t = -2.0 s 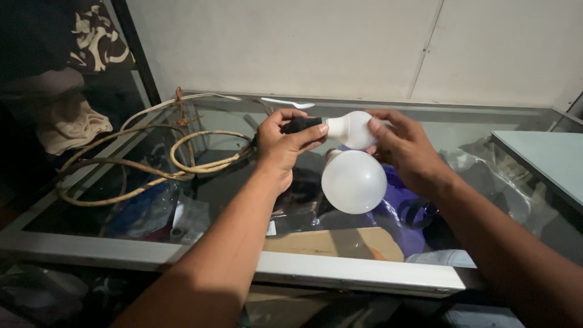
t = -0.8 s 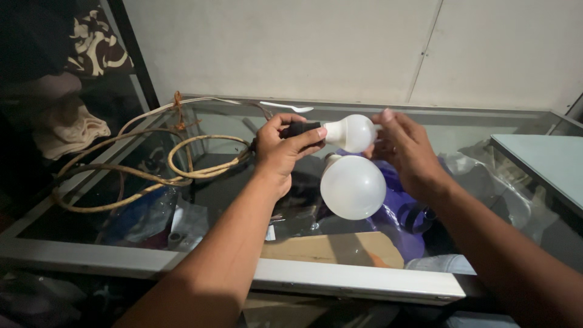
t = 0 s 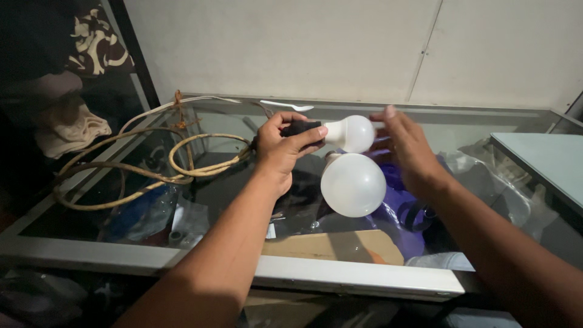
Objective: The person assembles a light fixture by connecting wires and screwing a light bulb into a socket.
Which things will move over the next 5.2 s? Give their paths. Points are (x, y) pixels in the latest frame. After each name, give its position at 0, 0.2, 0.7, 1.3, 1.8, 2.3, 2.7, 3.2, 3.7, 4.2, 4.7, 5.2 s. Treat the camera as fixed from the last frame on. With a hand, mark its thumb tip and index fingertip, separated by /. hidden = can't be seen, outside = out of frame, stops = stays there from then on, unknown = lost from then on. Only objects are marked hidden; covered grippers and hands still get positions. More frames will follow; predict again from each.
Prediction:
small white light bulb: (353, 134) (353, 132) (353, 127) (359, 129) (364, 132) (363, 129) (364, 130) (363, 123) (367, 134) (362, 134) stops
black lamp socket body: (307, 129) (307, 129) (308, 128) (317, 129) (320, 130) (321, 128) (322, 128) (319, 128) (324, 133) (320, 133) stops
black socket cap: (287, 131) (287, 131) (288, 129) (295, 131) (298, 133) (302, 129) (303, 129) (299, 132) hidden hidden hidden hidden
left hand: (323, 130)/(305, 119) (321, 131)/(305, 120) (322, 130)/(305, 118) (330, 135)/(317, 120) (333, 142)/(320, 121) (325, 133)/(304, 106) (326, 133)/(313, 111) (325, 132)/(320, 118) (332, 135)/(328, 124) (330, 137)/(323, 120) (330, 135)/(323, 120) (328, 131)/(321, 117)
right hand: (376, 120)/(367, 116) (366, 132)/(367, 109) (370, 129)/(366, 123) (376, 120)/(365, 130) (390, 109)/(364, 133) (381, 113)/(364, 129) (381, 113)/(362, 129) (386, 111)/(363, 125) (373, 120)/(364, 130) (377, 114)/(361, 116) (374, 121)/(363, 118) (375, 121)/(364, 116)

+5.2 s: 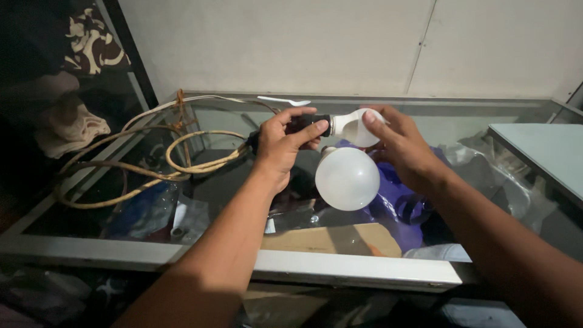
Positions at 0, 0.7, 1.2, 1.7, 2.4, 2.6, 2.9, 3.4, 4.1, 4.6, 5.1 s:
small white light bulb: (357, 128) (358, 126) (356, 120) (356, 118) (360, 121) (359, 129) (376, 114) (376, 133) (373, 148) (370, 170) (370, 170)
black lamp socket body: (315, 125) (316, 125) (315, 122) (314, 122) (316, 124) (319, 124) (312, 121) (293, 136) (295, 167) (314, 151) (305, 149)
left hand: (324, 126)/(317, 112) (326, 125)/(315, 113) (324, 121)/(312, 114) (322, 117)/(311, 116) (326, 122)/(316, 116) (330, 125)/(318, 115) (319, 118)/(310, 113) (295, 118)/(300, 113) (282, 115)/(288, 108) (349, 71)/(348, 117) (333, 105)/(326, 99)
right hand: (370, 115)/(359, 110) (369, 117)/(368, 111) (367, 125)/(370, 109) (364, 142)/(368, 106) (362, 144)/(370, 109) (363, 121)/(364, 107) (370, 123)/(372, 103) (366, 140)/(386, 113) (369, 126)/(378, 111) (337, 121)/(337, 116) (353, 110)/(345, 113)

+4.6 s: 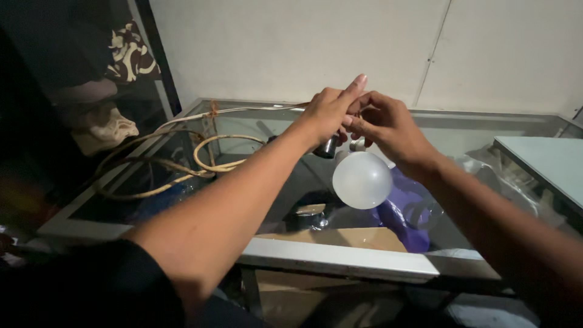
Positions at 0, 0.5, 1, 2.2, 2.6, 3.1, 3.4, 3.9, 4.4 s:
black lamp socket body: (327, 147) (318, 145) (311, 144) (290, 154) (292, 151) (289, 139) (300, 123) (311, 137) (321, 136)
black socket cap: hidden hidden hidden (289, 140) (293, 136) (299, 132) (307, 117) (322, 134) (332, 133)
left hand: (360, 77)/(358, 118) (345, 107)/(339, 102) (336, 146)/(318, 131) (291, 125)/(282, 117) (307, 126)/(284, 121) (280, 100)/(284, 128) (290, 94)/(301, 113) (303, 97)/(307, 127) (330, 114)/(317, 128)
right hand: (348, 120)/(348, 116) (362, 111)/(355, 114) (358, 143)/(360, 137) (384, 130)/(377, 130) (367, 114)/(366, 116) (364, 120)/(366, 121) (364, 122)/(366, 123) (363, 124)/(364, 124) (361, 126)/(361, 127)

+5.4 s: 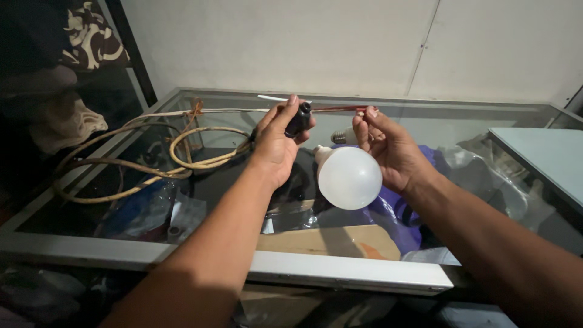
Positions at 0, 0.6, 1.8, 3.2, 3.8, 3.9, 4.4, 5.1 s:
black lamp socket body: (296, 122) (308, 130) (323, 128) (328, 121) (326, 125) (326, 120) (304, 112) (297, 115)
black socket cap: (304, 109) (322, 123) (340, 125) (345, 123) (343, 126) (348, 119) (359, 125) (371, 127)
left hand: (293, 99)/(302, 105) (315, 107)/(325, 114) (336, 135)/(334, 113) (334, 125)/(332, 109) (331, 125)/(329, 112) (322, 115)/(323, 109) (291, 103)/(300, 95) (289, 100)/(297, 104)
right hand: (370, 110)/(368, 113) (365, 112)/(357, 110) (348, 119)/(340, 126) (355, 116)/(344, 115) (346, 125)/(342, 120) (343, 131)/(344, 114) (365, 116)/(362, 109) (383, 118)/(364, 113)

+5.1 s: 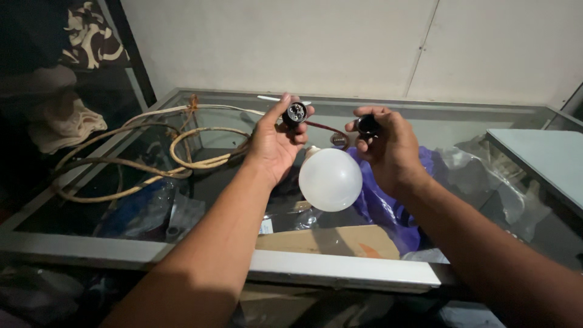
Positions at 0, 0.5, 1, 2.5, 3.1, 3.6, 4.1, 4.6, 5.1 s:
black socket cap: (367, 126) (367, 126) (366, 127) (354, 126) (345, 125) (345, 127) (343, 127) (348, 125) (346, 138)
left hand: (286, 99)/(294, 103) (289, 105)/(301, 100) (292, 104)/(301, 107) (294, 106)/(298, 109) (309, 117)/(300, 100) (307, 118)/(297, 100) (306, 127)/(304, 104) (322, 123)/(317, 115) (323, 125)/(317, 121)
right hand: (379, 117)/(361, 112) (379, 116)/(363, 113) (377, 115)/(361, 113) (361, 116)/(360, 110) (346, 129)/(345, 113) (348, 126)/(344, 115) (345, 127)/(343, 117) (349, 126)/(348, 112) (345, 144)/(345, 128)

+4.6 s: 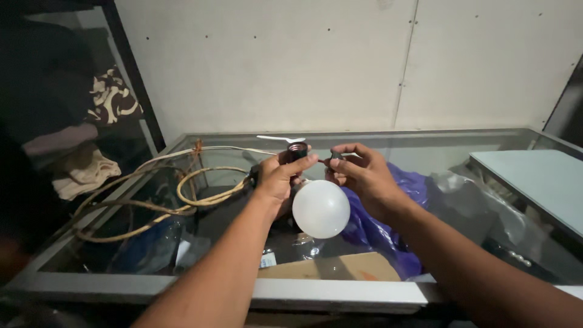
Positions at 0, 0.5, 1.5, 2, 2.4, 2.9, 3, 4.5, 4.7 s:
black lamp socket body: (296, 152) (294, 161) (310, 164) (292, 166) (296, 168) (296, 163) (306, 163) (271, 161) (269, 162)
black socket cap: (334, 160) (334, 171) (334, 167) (343, 165) (339, 164) (339, 165) (338, 167) (370, 163) (400, 161)
left hand: (313, 160)/(309, 153) (313, 162)/(308, 159) (312, 165)/(313, 154) (286, 155)/(299, 150) (298, 155)/(301, 154) (292, 156)/(300, 148) (305, 162)/(310, 150) (260, 152)/(272, 146) (257, 141)/(278, 151)
right hand: (335, 161)/(334, 150) (333, 177)/(332, 163) (335, 174)/(331, 160) (345, 166)/(338, 155) (341, 165)/(338, 151) (342, 165)/(338, 156) (342, 167)/(337, 155) (379, 146)/(359, 160) (412, 145)/(384, 158)

